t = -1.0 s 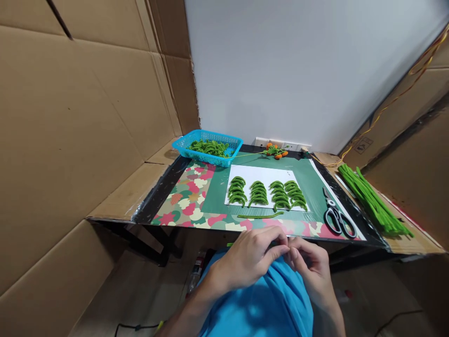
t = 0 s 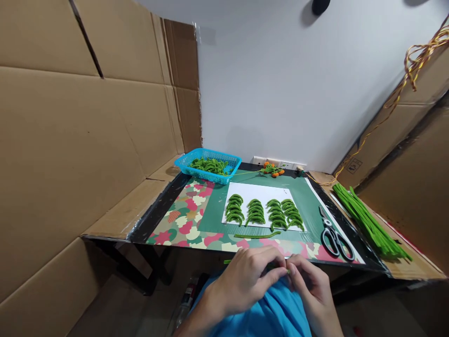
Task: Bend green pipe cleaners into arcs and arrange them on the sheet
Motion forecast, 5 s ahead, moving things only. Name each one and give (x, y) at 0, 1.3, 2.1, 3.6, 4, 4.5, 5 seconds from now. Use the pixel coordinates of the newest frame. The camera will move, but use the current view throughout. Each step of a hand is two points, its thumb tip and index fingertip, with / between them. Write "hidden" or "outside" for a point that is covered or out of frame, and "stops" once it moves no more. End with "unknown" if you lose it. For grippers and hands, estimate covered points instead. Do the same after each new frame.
left hand: (285, 271)/(284, 271) (278, 259)/(285, 261) (271, 257)/(278, 260) stops
right hand: (289, 266)/(287, 281) (287, 264)/(282, 261) (281, 257)/(277, 260) (280, 256)/(275, 255) stops

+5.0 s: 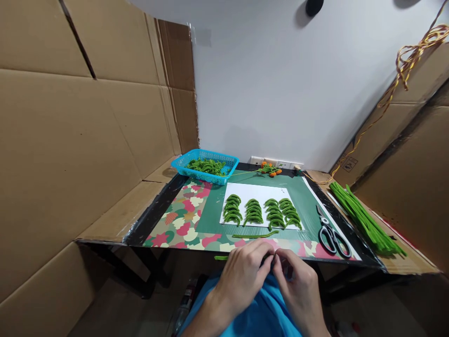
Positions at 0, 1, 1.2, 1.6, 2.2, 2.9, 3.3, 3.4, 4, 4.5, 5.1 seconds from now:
green pipe cleaner: (221, 257) (221, 258) (220, 259) (219, 259) (221, 258) (222, 257) (223, 258) (223, 259) (273, 254) (275, 251) (276, 252)
right hand: (276, 258)/(272, 257) (277, 257)/(272, 254) (277, 257)/(273, 253) (276, 257)/(272, 254) (277, 259)/(272, 256) (277, 258)/(274, 258) (280, 257)/(278, 255) (281, 257)/(278, 255) (290, 255)/(287, 256) (299, 257)/(294, 255) (304, 254)/(303, 249)

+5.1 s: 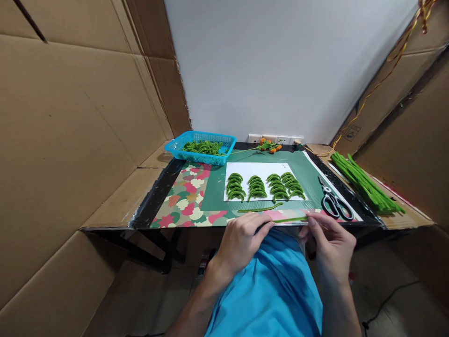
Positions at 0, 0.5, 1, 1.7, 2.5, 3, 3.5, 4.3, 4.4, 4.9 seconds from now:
green pipe cleaner: (279, 221) (288, 212) (272, 222) (283, 227) (281, 218) (288, 221) (285, 221) (261, 201) (246, 197) (259, 204)
left hand: (272, 225)/(275, 224) (262, 217)/(259, 227) (278, 224)/(279, 216) (287, 228)/(288, 230) (272, 215)/(275, 212) (279, 223)/(282, 226) (275, 220)/(278, 225) (253, 201)/(256, 209) (243, 197)/(245, 204) (251, 202)/(252, 215)
right hand: (307, 220)/(305, 216) (322, 217)/(320, 213) (305, 221)/(302, 218) (300, 229)/(299, 224) (291, 215)/(290, 203) (298, 214)/(302, 208) (296, 216)/(298, 214) (346, 215)/(343, 219) (382, 222)/(356, 229) (316, 217)/(316, 220)

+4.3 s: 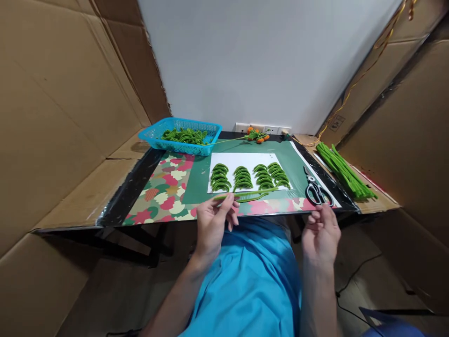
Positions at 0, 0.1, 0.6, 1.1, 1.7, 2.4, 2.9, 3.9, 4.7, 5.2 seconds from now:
green pipe cleaner: (244, 194) (228, 190) (241, 197) (238, 193) (278, 213) (280, 214) (257, 211) (265, 219) (263, 215) (258, 217)
left hand: (235, 194)/(238, 202) (224, 190)/(227, 197) (233, 195)/(234, 208) (223, 191)/(226, 199) (263, 211)/(271, 212) (266, 215)/(265, 212) (262, 212)/(264, 212) (252, 206)/(258, 211) (266, 217)/(270, 229) (265, 219)/(268, 223)
right hand: (325, 204)/(322, 208) (356, 209)/(334, 217) (298, 207)/(298, 210) (356, 215)/(401, 212) (283, 209)/(284, 202) (286, 206)/(294, 193) (267, 219)/(258, 198) (270, 222)/(268, 211) (271, 222)/(261, 202) (267, 228)/(257, 203)

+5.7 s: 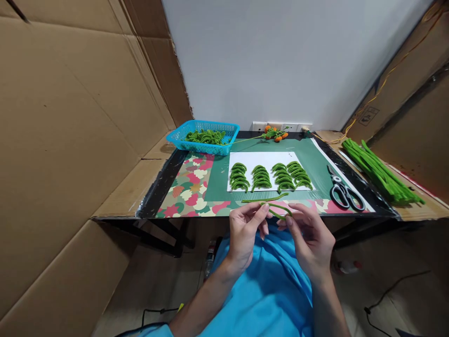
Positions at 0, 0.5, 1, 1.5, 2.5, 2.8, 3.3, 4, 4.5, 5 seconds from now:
right hand: (288, 221)/(289, 205) (285, 221)/(284, 210) (284, 221)/(283, 211) (281, 223)/(286, 211) (284, 221)/(289, 213) (284, 221)/(286, 213) (283, 220)/(288, 210) (285, 219)/(285, 216) (282, 221)/(284, 214) (287, 217)/(290, 211)

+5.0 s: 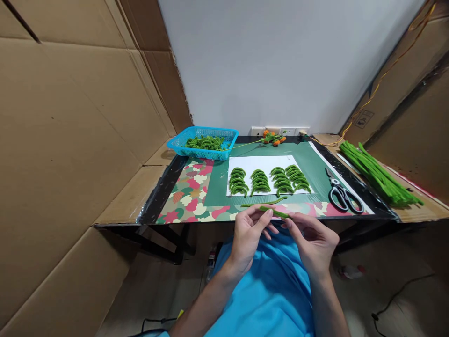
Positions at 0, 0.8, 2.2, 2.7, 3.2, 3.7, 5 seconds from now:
green pipe cleaner: (275, 213) (278, 214) (262, 196) (263, 196) (266, 199) (261, 195) (278, 221)
black and white scissors: (341, 192) (341, 192) (392, 219) (389, 230) hidden hidden (332, 221)
left hand: (274, 209)/(276, 208) (278, 217)/(285, 210) (264, 200)/(266, 194) (265, 199)/(266, 196) (267, 201)/(271, 198) (267, 200)/(266, 201) (281, 212)/(288, 222)
right hand: (286, 221)/(289, 215) (322, 213)/(320, 205) (439, 231)/(420, 246) (414, 241)/(419, 247) unknown

